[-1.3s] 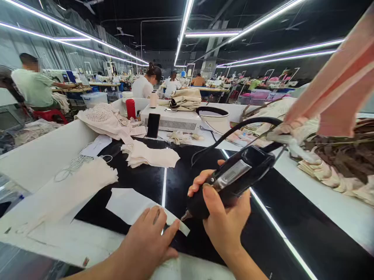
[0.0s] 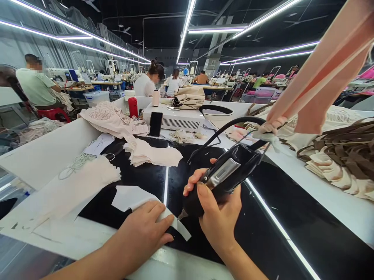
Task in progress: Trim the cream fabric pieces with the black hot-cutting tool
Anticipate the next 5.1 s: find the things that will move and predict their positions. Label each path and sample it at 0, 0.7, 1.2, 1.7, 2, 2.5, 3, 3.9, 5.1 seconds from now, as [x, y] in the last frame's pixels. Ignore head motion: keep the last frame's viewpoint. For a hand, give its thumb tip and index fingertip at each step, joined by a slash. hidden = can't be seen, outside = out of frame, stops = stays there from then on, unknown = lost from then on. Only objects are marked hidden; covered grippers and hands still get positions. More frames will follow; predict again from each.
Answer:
black hot-cutting tool: [223, 176] [213, 168] [204, 162] [199, 160] [200, 160] [200, 159] [242, 178] [247, 194] [243, 182]
cream fabric piece: [143, 199] [147, 199] [147, 197] [148, 197] [148, 197] [149, 197] [166, 208] [166, 211] [155, 205]
left hand: [167, 237]/[169, 222] [174, 240]/[174, 221] [174, 240]/[175, 219] [174, 242]/[175, 219] [175, 243]/[175, 219] [165, 225]/[170, 211] [155, 215]/[159, 215] [157, 218]/[158, 230] [174, 235]/[183, 232]
right hand: [194, 179]/[207, 175] [189, 171]/[201, 161] [181, 166]/[194, 157] [176, 164]/[188, 155] [178, 164]/[189, 157] [178, 164]/[190, 157] [210, 180]/[222, 163] [211, 196]/[227, 176] [208, 182]/[222, 168]

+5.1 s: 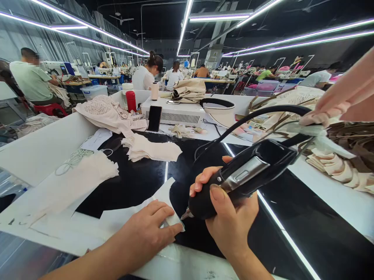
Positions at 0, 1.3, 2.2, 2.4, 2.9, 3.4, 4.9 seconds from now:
black hot-cutting tool: [244, 177] [237, 178] [235, 174] [230, 172] [223, 168] [225, 171] [212, 158]
cream fabric piece: [153, 200] [169, 211] [171, 216] [171, 216] [172, 218] [169, 220] [173, 222]
left hand: [172, 229]/[181, 226] [178, 236]/[176, 224] [171, 235]/[175, 223] [172, 235]/[176, 222] [173, 243]/[177, 222] [167, 208]/[173, 208] [166, 225]/[174, 215]
right hand: [208, 177]/[222, 162] [202, 183]/[217, 163] [200, 177]/[216, 159] [197, 176]/[211, 159] [192, 170]/[204, 165] [194, 175]/[208, 164] [186, 160]/[199, 152]

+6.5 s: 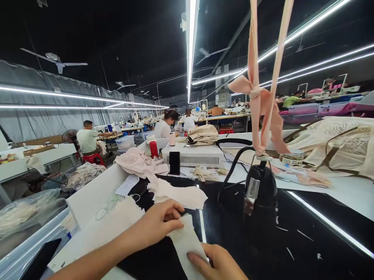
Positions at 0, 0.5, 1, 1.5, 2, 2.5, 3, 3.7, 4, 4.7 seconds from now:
cream fabric piece: [187, 241] [171, 191] [171, 191] [175, 194] stops
cream fabric piece: hidden hidden hidden hidden hidden [118, 228] [119, 227] [134, 223] [145, 257] [183, 273]
left hand: [184, 229]/[184, 218] [157, 183]/[156, 186] [159, 197]/[164, 199] [152, 188]/[163, 186] [175, 200]/[176, 190] [133, 200]/[131, 196] [132, 206]/[129, 202] [142, 208]/[136, 213] [164, 225]/[155, 228] [184, 237]/[188, 243]
right hand: [186, 251]/[193, 271] [188, 197]/[179, 189] [195, 198]/[183, 192] [201, 208]/[186, 193] [203, 211]/[184, 196] [190, 230]/[167, 220] [183, 240]/[162, 235] [158, 234]/[162, 206] [156, 273]/[158, 279] outside

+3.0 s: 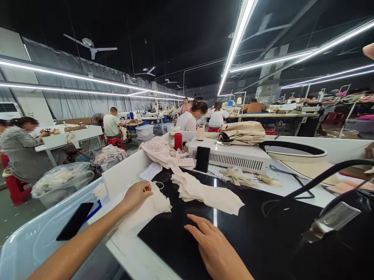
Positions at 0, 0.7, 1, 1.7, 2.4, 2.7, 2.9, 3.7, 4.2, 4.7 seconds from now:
black hot-cutting tool: [339, 229] [339, 229] [339, 229] [339, 229] [339, 229] [339, 229] [339, 229] [337, 221] [331, 223] [333, 230]
cream fabric piece: [141, 208] [161, 211] [175, 248] [209, 273] outside outside outside outside outside outside
left hand: [154, 193]/[151, 188] [171, 199]/[162, 201] [198, 223]/[185, 222] [213, 239]/[216, 246] outside outside outside outside outside outside
right hand: [208, 240]/[183, 228] [185, 228]/[187, 201] [190, 269]/[186, 272] outside outside outside outside [298, 248]/[306, 210] [281, 221]/[305, 226] [284, 228]/[302, 229]

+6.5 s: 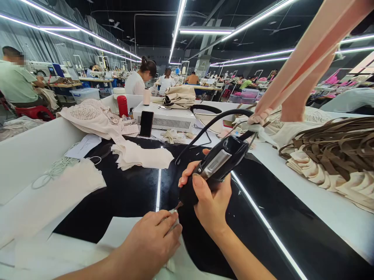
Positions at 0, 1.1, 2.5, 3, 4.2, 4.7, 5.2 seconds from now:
black hot-cutting tool: [215, 166] [236, 178] [240, 187] [237, 190] [219, 178] [228, 179] [223, 185]
cream fabric piece: [173, 258] [147, 218] [132, 208] [132, 207] [131, 207] stops
left hand: [179, 233]/[180, 226] [149, 207]/[155, 198] [177, 248]/[178, 232] [171, 244]/[174, 230] [167, 243]/[170, 228] [165, 238]/[167, 225] [163, 238]/[167, 225]
right hand: [190, 170]/[200, 165] [203, 185]/[217, 166] [207, 190]/[221, 168] [206, 195]/[220, 172] [189, 180]/[203, 162] [196, 180]/[209, 163] [190, 189]/[204, 168]

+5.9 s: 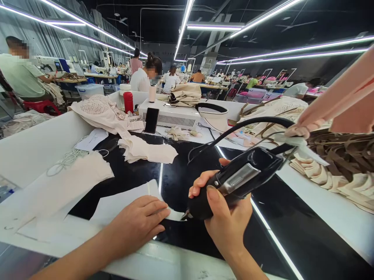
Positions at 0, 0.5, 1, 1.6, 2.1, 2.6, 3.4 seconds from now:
black hot-cutting tool: [236, 180] [236, 165] [220, 165] [205, 162] [206, 162] [206, 162] [206, 172]
cream fabric piece: [136, 195] [156, 207] [152, 223] [146, 222] stops
left hand: [166, 224]/[170, 213] [150, 217]/[157, 221] [166, 219]/[173, 205] [159, 215]/[166, 203] [159, 215]/[164, 205] [159, 215]/[165, 204] [159, 219]/[171, 203]
right hand: [206, 180]/[219, 162] [207, 165]/[219, 161] [195, 167]/[203, 166] [183, 166]/[193, 163] [185, 165]/[195, 162] [185, 165]/[193, 163] [182, 174]/[189, 169]

